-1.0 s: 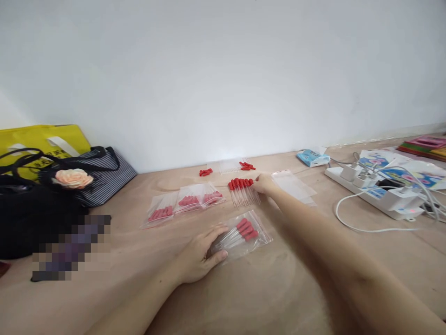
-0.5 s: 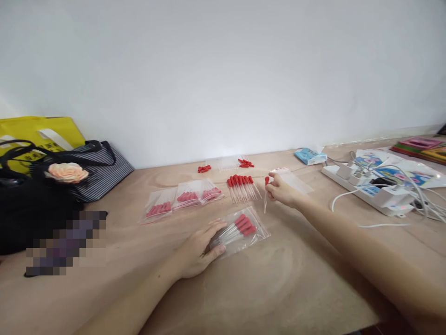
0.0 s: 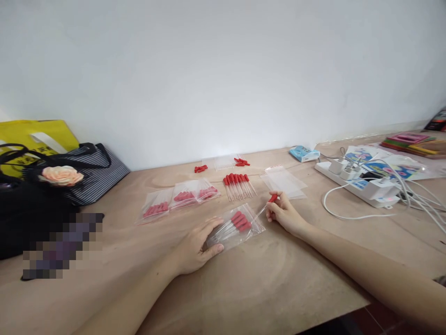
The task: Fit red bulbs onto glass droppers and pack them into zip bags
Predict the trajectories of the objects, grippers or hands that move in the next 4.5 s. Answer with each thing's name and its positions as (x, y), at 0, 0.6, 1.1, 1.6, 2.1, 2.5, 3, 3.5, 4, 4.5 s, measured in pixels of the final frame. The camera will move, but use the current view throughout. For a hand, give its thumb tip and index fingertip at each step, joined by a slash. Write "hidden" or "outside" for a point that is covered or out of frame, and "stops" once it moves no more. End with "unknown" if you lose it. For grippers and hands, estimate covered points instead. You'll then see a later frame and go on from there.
clear zip bag of droppers: (236, 228) (233, 227) (234, 227) (233, 228) (232, 229) (233, 229) (231, 226) (229, 235) (222, 241) (166, 192)
glass dropper with red bulb: (266, 207) (254, 228) (251, 224) (247, 233) (240, 234) hidden hidden hidden hidden hidden
left hand: (221, 246)/(224, 222) (221, 245)/(224, 222) (222, 247)/(224, 221) (222, 246)/(224, 222) (222, 246)/(226, 223) (224, 246)/(227, 224) (222, 245)/(225, 222) (220, 235)/(219, 212) (233, 232)/(232, 216) (178, 186)/(175, 180)
right hand: (266, 203)/(269, 195) (268, 227)/(259, 224) (264, 222)/(256, 220) (263, 233)/(254, 230) (254, 234)/(257, 228) (253, 225)/(257, 232) (255, 232)/(253, 233) (246, 225)/(256, 223) (246, 229)/(254, 222) (272, 188)/(272, 187)

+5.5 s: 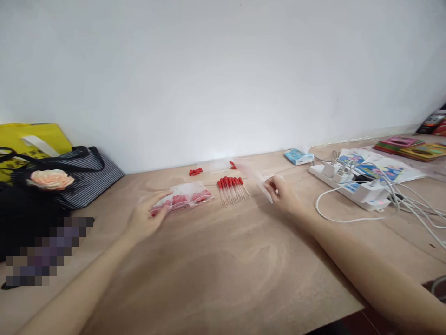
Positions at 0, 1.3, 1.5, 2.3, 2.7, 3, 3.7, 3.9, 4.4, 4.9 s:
clear zip bag: (258, 182) (230, 237) (231, 240) (233, 235) (234, 234) (235, 231) (232, 234) (232, 235) (234, 234) (233, 229)
glass dropper with red bulb: hidden hidden (256, 187) (250, 215) (244, 223) (244, 221) (237, 227) (236, 229) (237, 229) (240, 223)
left hand: (170, 204)/(173, 191) (227, 253)/(237, 236) (208, 252)/(218, 241) (213, 254)/(221, 236) (217, 251)/(224, 232) (217, 251)/(224, 233) (216, 253)/(231, 245) (217, 253)/(231, 244) (217, 253)/(230, 243) (216, 250)/(223, 230)

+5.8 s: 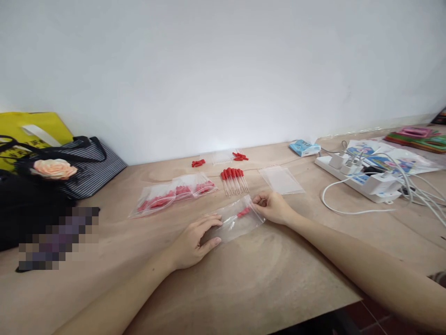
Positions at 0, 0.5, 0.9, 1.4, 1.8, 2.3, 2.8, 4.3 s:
glass dropper with red bulb: hidden (245, 179) (244, 177) (269, 190) (249, 201) (236, 214) (233, 215) (233, 215)
glass dropper with red bulb: hidden hidden hidden hidden hidden hidden (242, 181) (266, 190)
right hand: (252, 206)/(255, 209) (241, 171)/(241, 169) (242, 166)/(243, 168) (277, 174)/(278, 179) (258, 188)/(261, 190) (244, 207)/(244, 208) (242, 176)/(243, 177) (276, 177)/(279, 180)

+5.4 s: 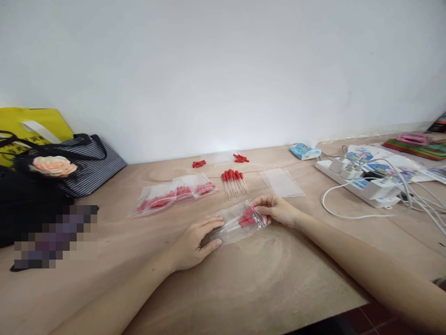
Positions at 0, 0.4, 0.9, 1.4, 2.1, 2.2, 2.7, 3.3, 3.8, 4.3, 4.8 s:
glass dropper with red bulb: hidden hidden (243, 180) (248, 185) (257, 195) (249, 203) (238, 211) hidden hidden hidden hidden
glass dropper with red bulb: hidden hidden hidden hidden hidden hidden hidden hidden (244, 183) (247, 179) (272, 192)
left hand: (220, 241)/(226, 226) (219, 241)/(226, 224) (219, 242)/(226, 225) (219, 242)/(226, 225) (220, 241)/(226, 224) (220, 241)/(226, 223) (219, 240)/(225, 222) (219, 240)/(226, 222) (218, 241)/(232, 234) stops
right hand: (253, 211)/(252, 209) (249, 207)/(248, 206) (239, 180)/(241, 174) unknown

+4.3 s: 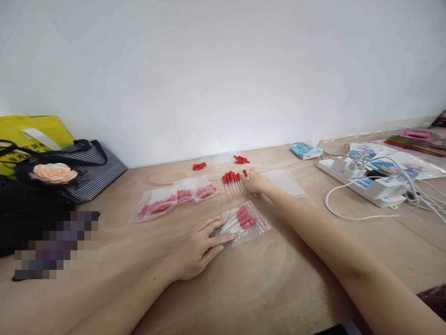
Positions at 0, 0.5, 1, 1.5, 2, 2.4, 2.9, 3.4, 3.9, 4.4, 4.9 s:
clear zip bag: (241, 224) (241, 221) (239, 222) (238, 225) (240, 226) (238, 226) (238, 228) (241, 232) (278, 180) (262, 181) (262, 181)
glass dropper with red bulb: (248, 181) (274, 194) (264, 206) (256, 223) (250, 226) hidden hidden hidden hidden hidden hidden
left hand: (220, 246)/(235, 238) (220, 242)/(233, 235) (221, 243)/(229, 223) (223, 246)/(229, 223) (222, 246)/(230, 225) (222, 246)/(229, 225) (210, 242)/(224, 232) stops
right hand: (246, 181)/(245, 173) (274, 188)/(280, 180) (272, 193)/(270, 194) (267, 219)/(261, 215) (258, 224)/(261, 223) (259, 236)/(258, 230) (259, 216)/(263, 216) (251, 217)/(258, 214) (287, 172)/(294, 174) (277, 179)/(279, 178) (282, 174)/(285, 173)

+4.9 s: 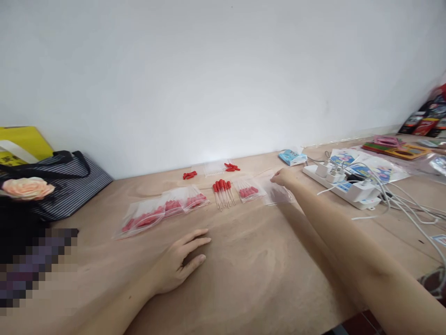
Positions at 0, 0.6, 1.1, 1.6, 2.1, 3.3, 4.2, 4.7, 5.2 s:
clear zip bag: (277, 190) (224, 240) (215, 245) (215, 247) (217, 243) (222, 241) stops
glass dropper with red bulb: hidden hidden hidden (230, 191) (257, 207) (239, 235) (224, 244) stops
left hand: (201, 256)/(212, 242) (188, 241)/(192, 217) (209, 268)/(217, 251) (209, 270)/(217, 246) (210, 257)/(217, 238) (211, 256)/(216, 234) (213, 256)/(219, 238) (200, 259)/(211, 248) (201, 260)/(211, 248)
right hand: (271, 181)/(274, 180) (247, 230)/(239, 235) (236, 187)/(234, 186) (225, 179)/(226, 176) (258, 202)/(261, 190) (247, 233)/(242, 228) (242, 231)/(240, 234) (221, 182)/(223, 180) (228, 174)/(230, 178)

